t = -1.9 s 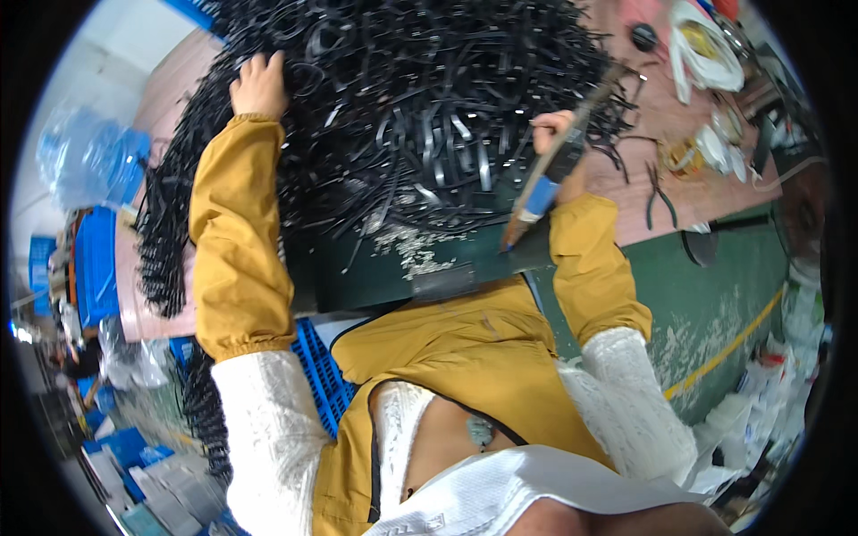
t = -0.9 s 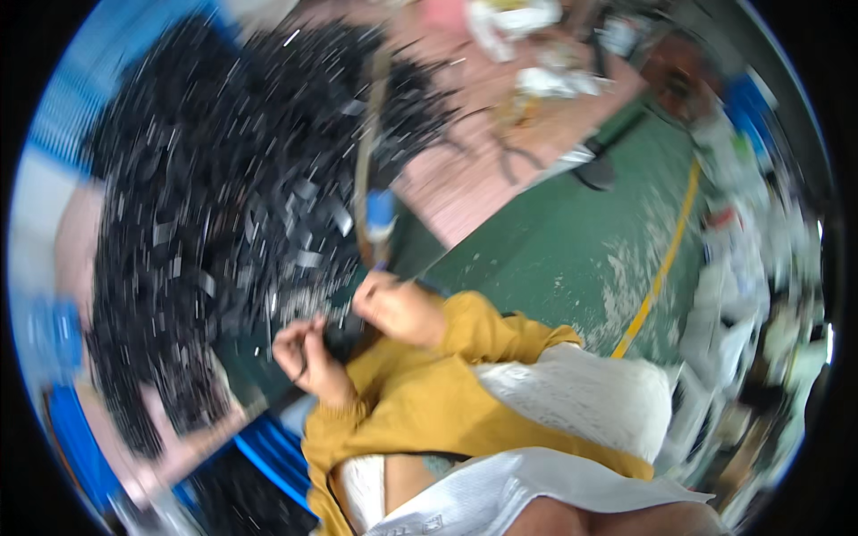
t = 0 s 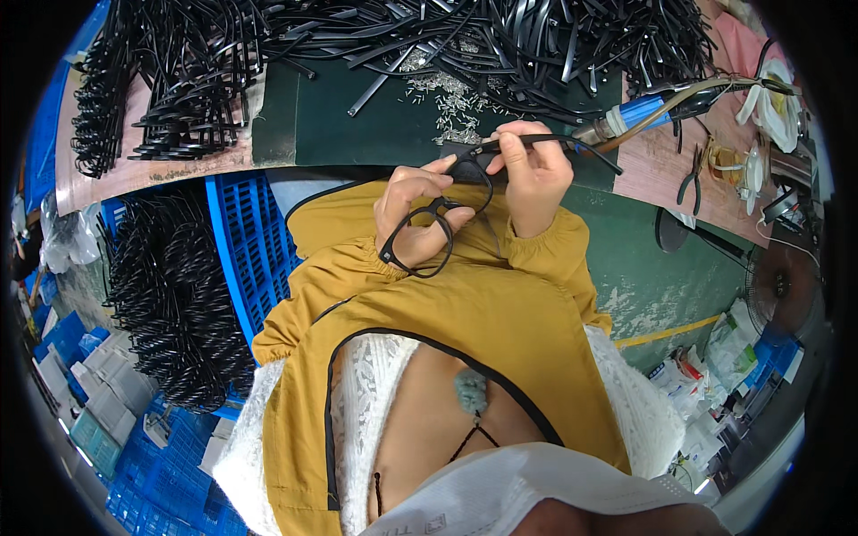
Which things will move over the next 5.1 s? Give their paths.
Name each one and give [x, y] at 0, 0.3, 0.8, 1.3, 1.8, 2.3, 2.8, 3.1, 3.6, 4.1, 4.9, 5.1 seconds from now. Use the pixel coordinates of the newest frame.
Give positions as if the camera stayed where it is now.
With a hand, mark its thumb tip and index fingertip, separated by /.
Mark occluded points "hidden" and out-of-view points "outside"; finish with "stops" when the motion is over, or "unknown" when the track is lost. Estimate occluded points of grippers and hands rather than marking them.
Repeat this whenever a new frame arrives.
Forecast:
blue and black electric screwdriver: [642, 113] [642, 113] [642, 113] [642, 113] [642, 113] [642, 113] [642, 113] [642, 121] [604, 92] [593, 155] [592, 157] [581, 153]
black eyeglass frame front: [440, 214] [444, 219] [440, 207] [308, 155] [417, 209] [444, 230] [432, 218] [439, 197] [449, 239] [465, 244] [466, 253] [466, 253]
black eyeglass temple arm: [556, 139] [561, 144] [555, 140] [357, 211] [428, 252] [456, 227] [441, 217] [450, 192] [445, 246] [443, 241] [443, 254] [441, 254]
black eyeglass temple arm: hidden hidden hidden hidden [563, 163] [520, 133] [434, 111] [413, 113] [380, 117] [412, 132] [418, 139] [419, 140]
left hand: [474, 216]/[439, 187] [478, 219]/[441, 193] [467, 195]/[432, 171] [294, 126]/[344, 120] [419, 159]/[462, 182] [458, 198]/[493, 195] [446, 173]/[471, 157] [449, 140]/[467, 120] [462, 188]/[480, 189] [481, 193]/[491, 193] [480, 201]/[491, 193] [479, 200]/[490, 195]
right hand: [504, 133]/[501, 126] [502, 135]/[501, 130] [489, 145]/[486, 132] [337, 36]/[346, 33] [509, 165]/[499, 146] [483, 146]/[482, 141] [523, 168]/[524, 148] [679, 117]/[658, 76] [653, 72]/[616, 49] [609, 164]/[599, 125] [627, 165]/[601, 135] [599, 149]/[586, 122]

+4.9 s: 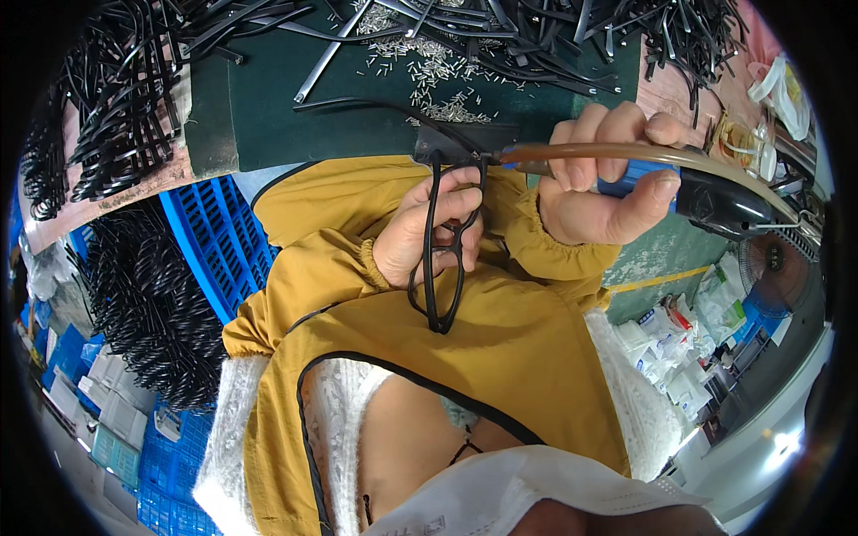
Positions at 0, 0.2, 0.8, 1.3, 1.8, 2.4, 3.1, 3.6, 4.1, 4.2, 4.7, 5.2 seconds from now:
blue and black electric screwdriver: [641, 180] [629, 176] [648, 108] [652, 119] [642, 106] [676, 146] [668, 76] [682, 88] stops
black eyeglass frame front: [456, 237] [455, 237] [422, 213] [427, 219] [447, 233] [313, 226] [200, 129] stops
black eyeglass temple arm: [429, 241] [427, 241] [415, 206] [470, 317] [485, 337] [339, 206] [189, 61] hidden hidden hidden hidden hidden
black eyeglass temple arm: [391, 107] [393, 109] [382, 49] [553, 212] [540, 213] [402, 148] [274, 45] stops
black eyeglass temple arm: hidden hidden hidden hidden hidden hidden hidden hidden hidden outside [699, 174] [568, 152]
left hand: [472, 191]/[484, 176] [470, 190]/[482, 178] [385, 166]/[449, 137] [450, 190]/[457, 171] [438, 212]/[476, 188] [333, 159]/[321, 149] [81, 117]/[92, 117] [243, 70]/[225, 30] unknown
right hand: [677, 187]/[643, 134] [645, 162]/[625, 115] [680, 95]/[646, 61] [671, 63]/[631, 26] [634, 46]/[600, 22] [707, 102]/[671, 80] [666, 45]/[659, 33] [624, 10]/outside [638, 7]/[656, 1] [640, 6]/outside [690, 173]/[684, 154] [529, 146]/[526, 140]

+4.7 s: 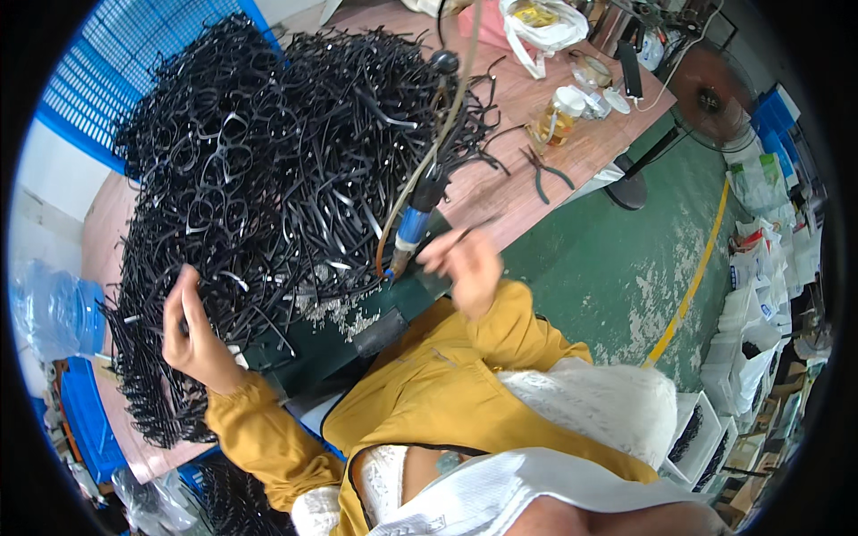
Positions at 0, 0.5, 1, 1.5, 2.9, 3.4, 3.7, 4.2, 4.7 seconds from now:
black eyeglass frame front: [185, 322] [332, 355] [378, 378] [328, 377] [323, 375] [327, 371] [341, 352] [396, 376] [382, 371]
black eyeglass temple arm: [463, 236] [408, 300] [391, 283] [391, 340] [398, 360] [389, 347] [393, 373] [426, 422] [430, 430]
black eyeglass temple arm: hidden hidden hidden hidden hidden [323, 267] [405, 290] [388, 298] [339, 321]
left hand: [194, 283]/[203, 279] [312, 346]/[313, 333] [400, 367]/[358, 361] [333, 366]/[315, 352] [317, 353]/[328, 344] [299, 345]/[327, 350] [309, 324]/[347, 339] [386, 353]/[407, 339] [367, 345]/[382, 325]
right hand: [455, 244]/[442, 242] [393, 313]/[386, 313] [371, 312]/[370, 304] [364, 334]/[347, 325] [269, 292]/[265, 291] [315, 285]/[311, 282] [384, 307]/[382, 301] [377, 320]/[375, 313] [408, 282]/[400, 277]

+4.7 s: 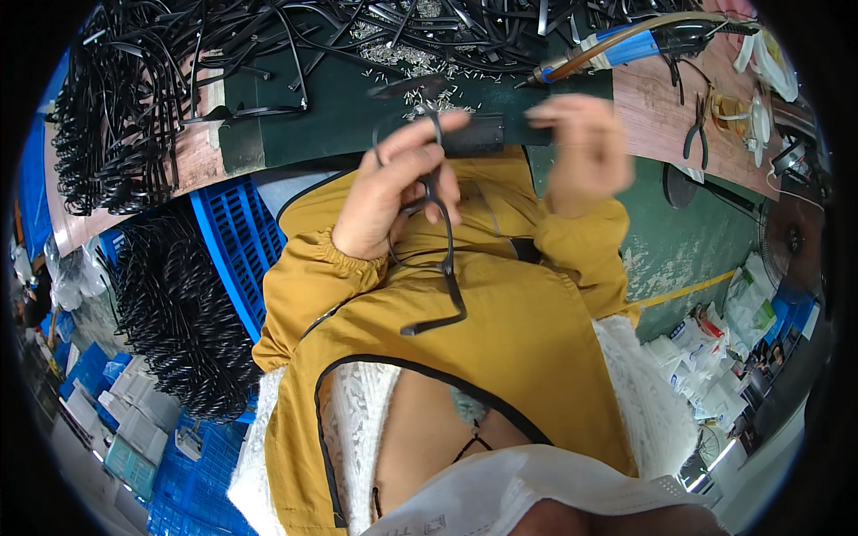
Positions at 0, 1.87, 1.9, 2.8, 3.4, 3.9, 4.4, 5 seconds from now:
blue and black electric screwdriver: [629, 47] [602, 64] [601, 68] [594, 51] [572, 65] [577, 53] [629, 53] [639, 61]
black eyeglass frame front: [429, 190] [464, 220] [460, 216] [445, 206] [424, 205] [378, 201] [188, 146] hidden
black eyeglass temple arm: [453, 311] [359, 247] [357, 246] [347, 292] [477, 309] [453, 295] hidden hidden
black eyeglass temple arm: [409, 87] [410, 99] [410, 99] [389, 78] [523, 187] [505, 185] hidden hidden
left hand: [436, 145]/[463, 128] [468, 167]/[479, 172] [470, 168]/[481, 171] [444, 156]/[480, 160] [438, 190]/[454, 175] [390, 181]/[395, 171] [198, 147]/[146, 146] outside
right hand: [565, 108]/[559, 93] [638, 46]/[599, 27] [629, 54]/[595, 33] [611, 11]/[590, 11] [573, 43]/[559, 59] [589, 24]/[565, 26] [638, 40]/[611, 22] outside

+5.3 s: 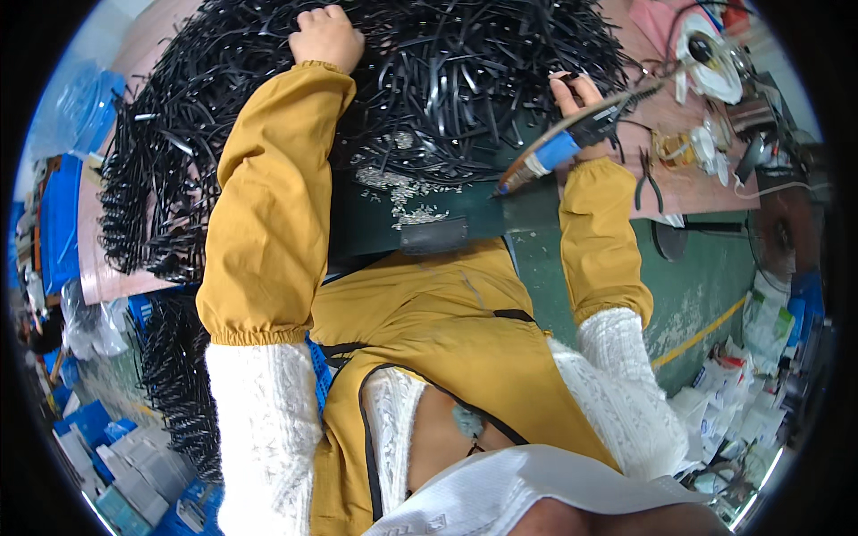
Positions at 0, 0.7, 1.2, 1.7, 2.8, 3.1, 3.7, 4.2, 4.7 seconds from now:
blue and black electric screwdriver: [556, 151] [556, 151] [556, 151] [556, 151] [556, 151] [556, 151] [556, 151] [556, 151] [495, 146]
black eyeglass frame front: hidden [353, 75] [379, 223] [403, 282] [341, 259] [412, 287] [424, 297] [426, 270] [425, 288]
black eyeglass temple arm: [563, 80] [572, 54] [479, 230] [468, 196] [426, 280] [437, 362] [445, 366] [463, 373] [381, 379]
black eyeglass temple arm: hidden hidden hidden hidden hidden [472, 204] [447, 206] [435, 199] [385, 202]
left hand: [341, 8]/[329, 4] [342, 14]/[363, 30] [386, 228]/[373, 201] [430, 280]/[395, 255] [313, 238]/[348, 222] [388, 242]/[435, 258] [428, 259]/[454, 259] [418, 226]/[434, 208] [422, 251]/[444, 252]
right hand: [566, 78]/[565, 75] [578, 58]/[577, 45] [486, 228]/[484, 221] [436, 213]/[436, 205] [388, 202]/[380, 181] [450, 216]/[449, 206] [437, 221]/[435, 214] [594, 157]/[589, 136] [526, 111]/[496, 99]

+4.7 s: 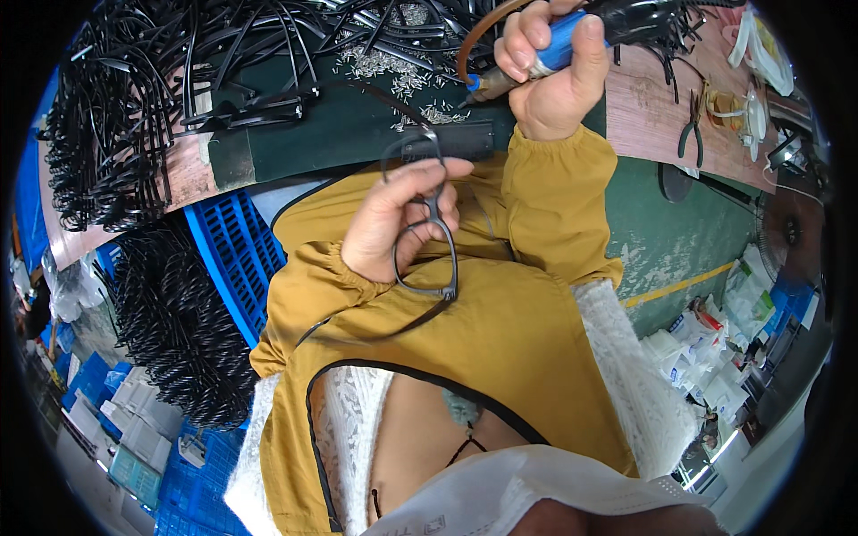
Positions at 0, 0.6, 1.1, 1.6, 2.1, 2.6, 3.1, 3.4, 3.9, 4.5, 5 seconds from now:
blue and black electric screwdriver: [568, 38] [551, 106] [538, 110] [563, 53] [519, 67] [594, 62] [633, 58] stops
black eyeglass frame front: [432, 212] [443, 225] [446, 229] [375, 154] [413, 225] [250, 242] [215, 135] stops
black eyeglass frame front: hidden hidden hidden hidden hidden hidden hidden hidden hidden [380, 114] [406, 202]
black eyeglass temple arm: [375, 335] [327, 279] [330, 282] [433, 235] [461, 333] [354, 236] hidden hidden hidden hidden hidden
black eyeglass temple arm: [382, 96] [376, 104] [384, 108] [517, 185] [510, 196] [401, 174] hidden hidden hidden hidden hidden
black eyeglass temple arm: hidden hidden hidden hidden hidden hidden hidden hidden [566, 14] [542, 141] [522, 102]
left hand: [432, 165]/[460, 167] [453, 168]/[474, 166] [457, 171]/[474, 171] [412, 156]/[406, 130] [433, 201]/[440, 187] [276, 213]/[270, 202] [220, 131]/[182, 105] [240, 66]/[235, 85] unknown
right hand: [611, 7]/outside [597, 117]/[561, 66] [592, 124]/[548, 80] [623, 42]/[570, 20] [559, 46]/[522, 27] [651, 44]/[611, 17] [655, 45]/[628, 20] [525, 12]/[541, 7] [553, 24]/[566, 29] [518, 132]/[517, 132] [466, 118]/[467, 108]

